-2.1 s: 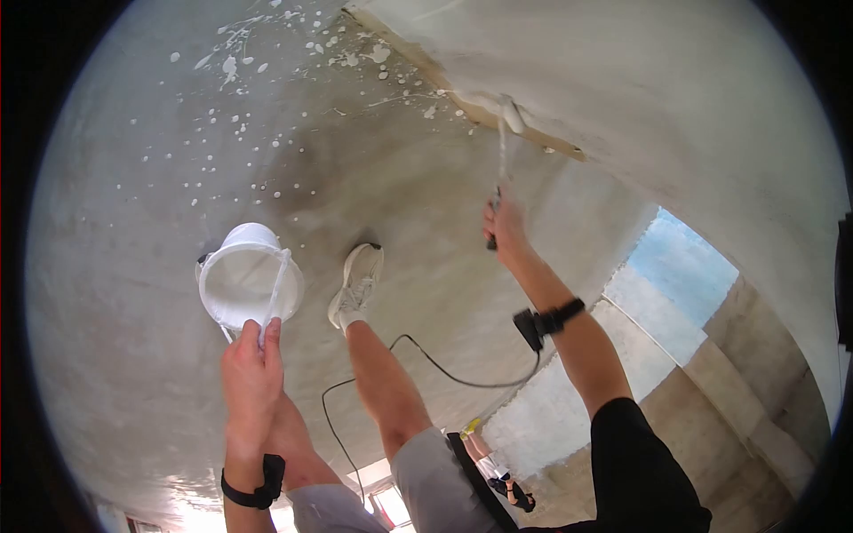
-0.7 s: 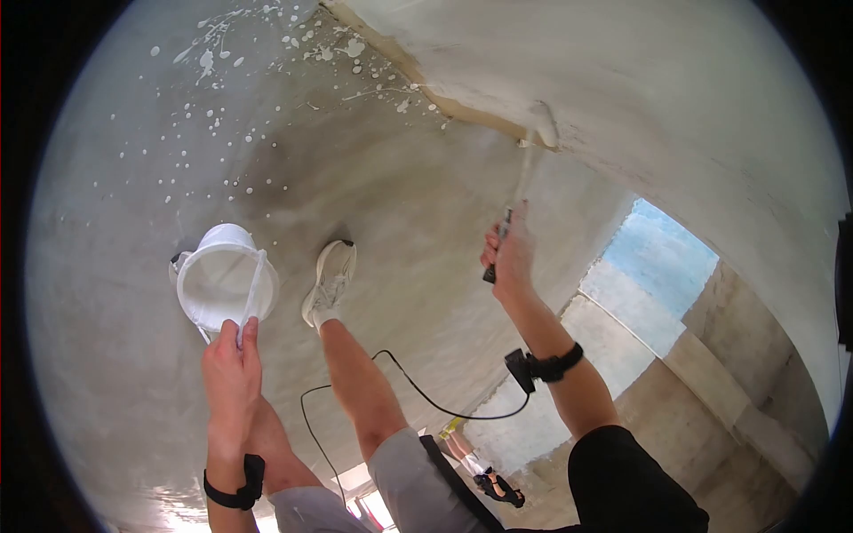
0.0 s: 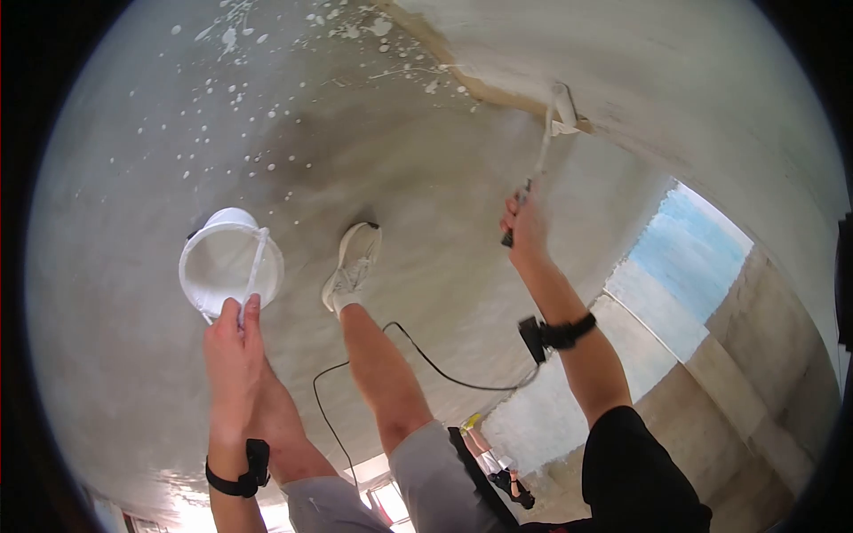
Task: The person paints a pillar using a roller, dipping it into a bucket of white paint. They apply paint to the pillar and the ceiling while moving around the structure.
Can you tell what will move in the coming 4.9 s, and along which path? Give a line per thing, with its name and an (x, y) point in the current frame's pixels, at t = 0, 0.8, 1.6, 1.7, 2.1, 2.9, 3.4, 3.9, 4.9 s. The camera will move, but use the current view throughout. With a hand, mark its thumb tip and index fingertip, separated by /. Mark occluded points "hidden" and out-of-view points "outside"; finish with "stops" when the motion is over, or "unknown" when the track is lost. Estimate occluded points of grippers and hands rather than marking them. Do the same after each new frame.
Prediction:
white paint bucket: (231, 264) (241, 260) (251, 263) (251, 261) (254, 267) (239, 257) (236, 266) (230, 258) outside
paint roller with black grip: (544, 155) (483, 135) (511, 147) (484, 136) (512, 150) (469, 131) (562, 171) (468, 125) (555, 286)
left hand: (253, 300)/(242, 327) (250, 296)/(239, 327) (261, 304)/(250, 332) (263, 302)/(252, 329) (268, 301)/(256, 329) (252, 298)/(241, 326) (249, 303)/(238, 333) (253, 298)/(241, 327) outside
right hand: (535, 174)/(517, 196) (479, 145)/(462, 164) (512, 158)/(494, 178) (483, 145)/(468, 161) (507, 164)/(494, 177) (455, 142)/(449, 155) (556, 187)/(535, 205) (453, 150)/(445, 159) (562, 324)/(543, 346)

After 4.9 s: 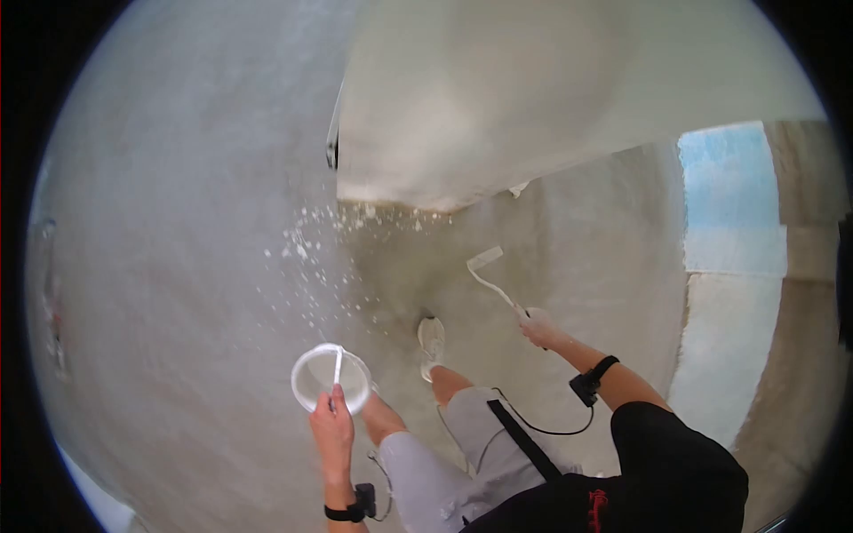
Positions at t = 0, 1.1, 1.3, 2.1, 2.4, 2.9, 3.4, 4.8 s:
white paint bucket: (331, 378) (520, 453) (571, 434) (630, 405) (626, 406) (630, 392) (609, 393) (587, 410)
paint roller with black grip: (497, 289) (668, 384) (666, 398) (625, 418) (642, 418) (671, 380) (715, 244) (683, 202)
left hand: (338, 388)/(337, 408) (518, 441)/(499, 470) (570, 426)/(551, 452) (639, 397)/(613, 417) (629, 393)/(617, 415) (631, 373)/(625, 397) (617, 369)/(594, 399) (586, 392)/(569, 426)
right hand: (515, 307)/(521, 327) (690, 396)/(686, 383) (685, 413)/(681, 400) (644, 421)/(642, 409) (663, 418)/(662, 405) (685, 396)/(679, 388) (714, 276)/(700, 269) (677, 241)/(664, 263)

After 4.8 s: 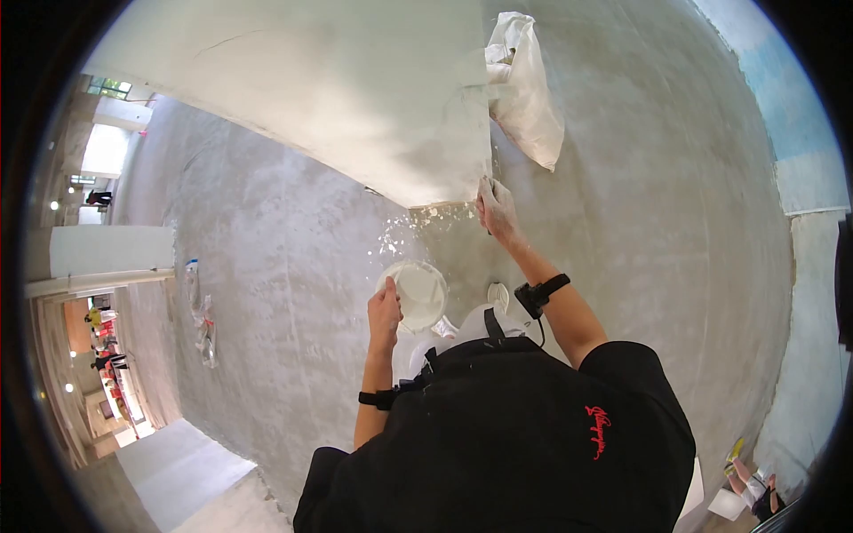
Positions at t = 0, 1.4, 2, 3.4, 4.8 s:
white paint bucket: (413, 294) (422, 300) (411, 299) (408, 295) (367, 310)
paint roller with black grip: (477, 149) (480, 167) (475, 193) (481, 188) (413, 51)
left hand: (390, 277)/(397, 299) (396, 287)/(402, 308) (391, 292)/(399, 314) (383, 286)/(392, 308) (347, 290)/(358, 308)
right hand: (484, 179)/(482, 198) (484, 194)/(481, 215) (478, 213)/(479, 220) (473, 213)/(478, 218) (451, 88)/(450, 129)

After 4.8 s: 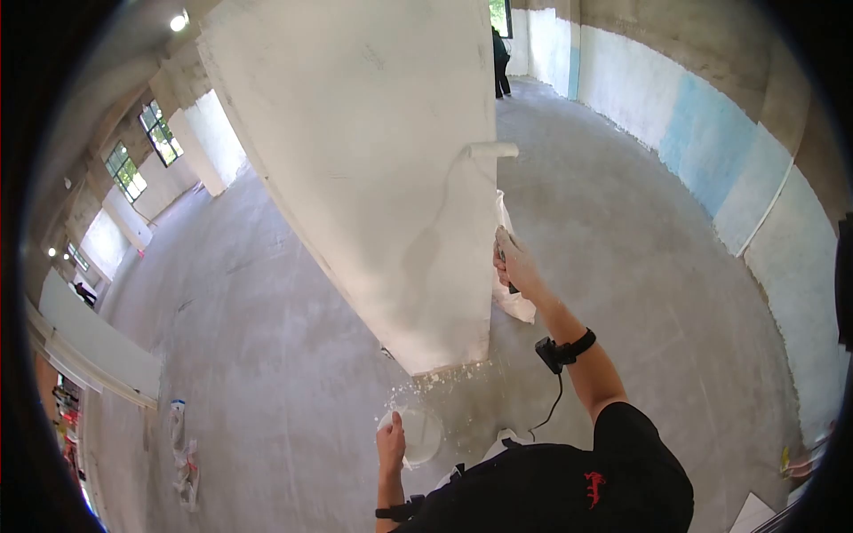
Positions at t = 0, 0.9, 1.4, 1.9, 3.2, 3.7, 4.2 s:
white paint bucket: (413, 433) (406, 431) (410, 432) (414, 430) (419, 436) (426, 446) (416, 449)
paint roller with black grip: (480, 207) (476, 7) (483, 159) (483, 275) (492, 328) (490, 348) (487, 362)
left hand: (395, 415)/(403, 433) (387, 411)/(395, 429) (395, 411)/(399, 431) (398, 410)/(404, 431) (410, 435)/(412, 456) (417, 446)/(419, 464) (411, 449)/(416, 466)
right hand: (502, 228)/(501, 253) (484, 28)/(479, 58) (497, 192)/(493, 216) (493, 298)/(495, 317) (492, 339)/(494, 357) (493, 354)/(493, 370) (489, 352)/(490, 365)

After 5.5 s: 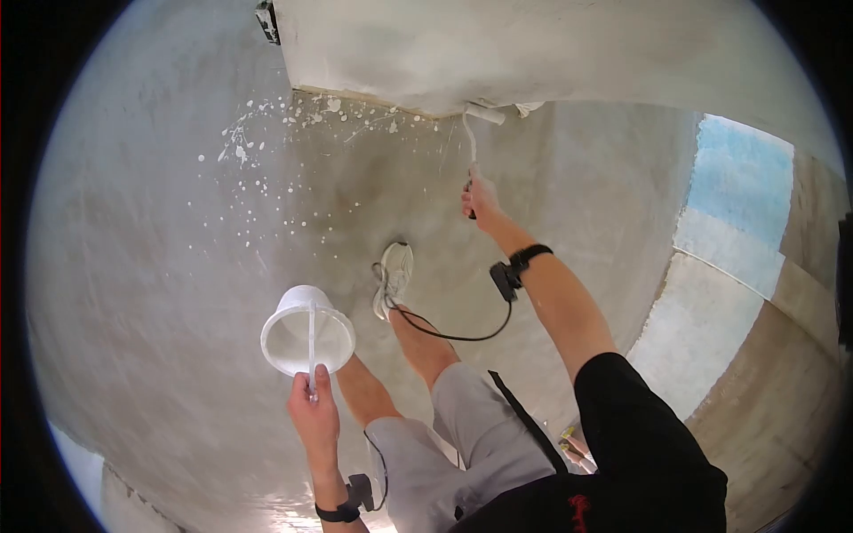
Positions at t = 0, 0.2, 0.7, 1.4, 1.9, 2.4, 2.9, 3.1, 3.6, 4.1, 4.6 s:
white paint bucket: (308, 334) (313, 338) (320, 455) outside outside outside outside outside outside outside outside
paint roller with black grip: (473, 149) (518, 156) (711, 218) hidden hidden hidden hidden hidden hidden hidden hidden
left hand: (319, 368)/(319, 394) (324, 366)/(322, 392) (331, 467)/(315, 486) outside outside outside outside outside outside outside outside
right hand: (475, 164)/(470, 190) (521, 187)/(515, 217) (707, 269)/(674, 300) unknown

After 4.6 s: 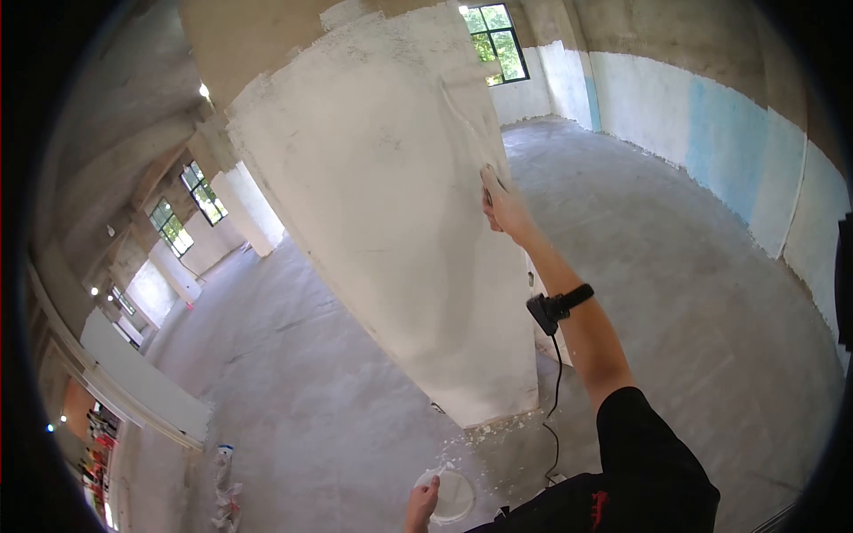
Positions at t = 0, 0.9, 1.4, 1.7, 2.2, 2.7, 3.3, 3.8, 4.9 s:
white paint bucket: (446, 496) (453, 471) (473, 489) (478, 489) (465, 494) (419, 522) outside (419, 521) (441, 506)
paint roller with black grip: (472, 136) (523, 320) (617, 401) (671, 437) (664, 458) (612, 472) (548, 349) (527, 298) (522, 340)
left hand: (436, 479)/(435, 496) (444, 469)/(444, 491) (451, 475)/(454, 488) (453, 481)/(458, 492) (437, 484)/(443, 497) (415, 509)/(409, 528) (384, 519)/outside (392, 506)/(400, 521) (417, 494)/(425, 509)
right hand: (486, 168)/(489, 201) (532, 346)/(533, 361) (622, 419)/(622, 433) (668, 450)/(667, 466) (675, 469)/(682, 481) (617, 493)/(617, 508) (555, 377)/(552, 395) (537, 330)/(540, 333) (535, 364)/(534, 372)

